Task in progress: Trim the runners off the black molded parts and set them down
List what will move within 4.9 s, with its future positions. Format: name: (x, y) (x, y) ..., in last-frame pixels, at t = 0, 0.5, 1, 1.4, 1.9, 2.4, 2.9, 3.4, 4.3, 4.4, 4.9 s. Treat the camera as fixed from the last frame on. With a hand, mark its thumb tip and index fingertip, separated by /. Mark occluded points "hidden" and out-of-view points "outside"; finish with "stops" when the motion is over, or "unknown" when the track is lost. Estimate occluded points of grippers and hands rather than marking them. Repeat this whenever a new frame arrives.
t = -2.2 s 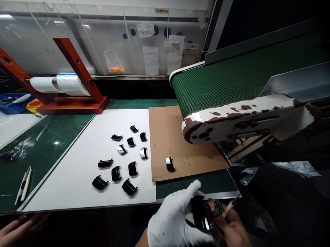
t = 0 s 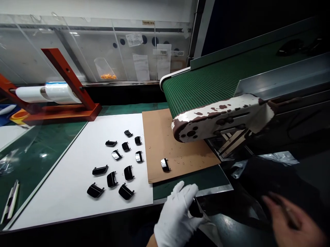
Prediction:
glossy black molded part: (195, 207) (192, 198) (197, 208) (197, 211) (196, 210) (194, 208) (195, 210) (193, 208) (190, 205) (190, 205) (188, 197)
cream-handled trimming knife: hidden (246, 195) (213, 204) (207, 198) (203, 198) (202, 201) (202, 198) (202, 199) (200, 202) (199, 202) (217, 205)
left hand: (203, 214)/(198, 187) (211, 218)/(193, 174) (216, 239)/(197, 179) (218, 242)/(200, 181) (215, 237)/(197, 182) (217, 233)/(195, 183) (213, 235)/(196, 180) (218, 233)/(198, 182) (214, 227)/(195, 182) (211, 225)/(194, 182) (208, 224)/(186, 172)

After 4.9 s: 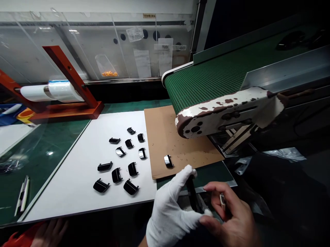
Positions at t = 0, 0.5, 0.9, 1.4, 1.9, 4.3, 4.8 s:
glossy black molded part: (192, 193) (196, 195) (196, 197) (194, 191) (198, 192) hidden (105, 152)
cream-handled trimming knife: (222, 200) (232, 217) (235, 209) (245, 207) (241, 215) hidden hidden
left hand: (214, 219)/(190, 168) (213, 218)/(194, 170) (211, 212)/(195, 172) (207, 203)/(193, 166) (219, 218)/(194, 167) unknown
right hand: (201, 221)/(203, 193) (202, 210)/(204, 209) (213, 204)/(211, 211) (222, 197)/(219, 195) (213, 206)/(209, 206) unknown

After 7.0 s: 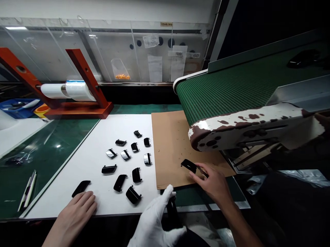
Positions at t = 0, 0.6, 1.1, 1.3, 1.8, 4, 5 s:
glossy black molded part: (178, 219) (188, 223) (190, 226) (191, 227) (193, 231) (190, 232) (192, 239)
glossy black molded part: (189, 165) (206, 199) (213, 209) (213, 209) (214, 210) (204, 220) (211, 239)
cream-handled trimming knife: (203, 173) (240, 231) (243, 243) (239, 244) (237, 246) hidden hidden
right hand: (192, 172)/(194, 167) (217, 214)/(216, 199) (222, 225)/(222, 207) (222, 225)/(221, 208) (222, 228)/(221, 207) unknown

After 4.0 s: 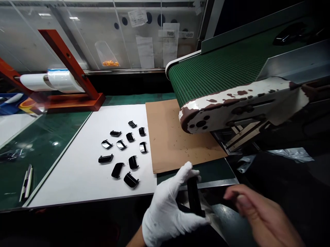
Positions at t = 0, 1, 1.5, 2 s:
glossy black molded part: (184, 207) (186, 216) hidden hidden
glossy black molded part: (194, 195) (200, 211) stops
left hand: (216, 229)/(190, 163) outside/(198, 172) outside/(198, 175) (221, 244)/(200, 175)

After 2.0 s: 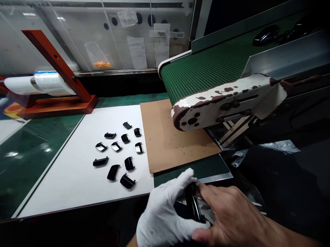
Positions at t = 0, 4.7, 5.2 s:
pair of black parts on a runner: hidden (274, 35) outside
left hand: (213, 234)/(192, 170) (270, 33)/(276, 25) outside

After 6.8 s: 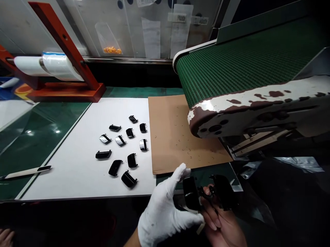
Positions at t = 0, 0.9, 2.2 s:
cream-handled trimming knife: (201, 228) (200, 230) (230, 201)
pair of black parts on a runner: (207, 193) (205, 198) (201, 206)
left hand: (199, 223)/(183, 164) (201, 223)/(185, 166) (192, 222)/(195, 177)
right hand: (211, 199)/(209, 191) (218, 199)/(207, 195) (204, 204)/(196, 202)

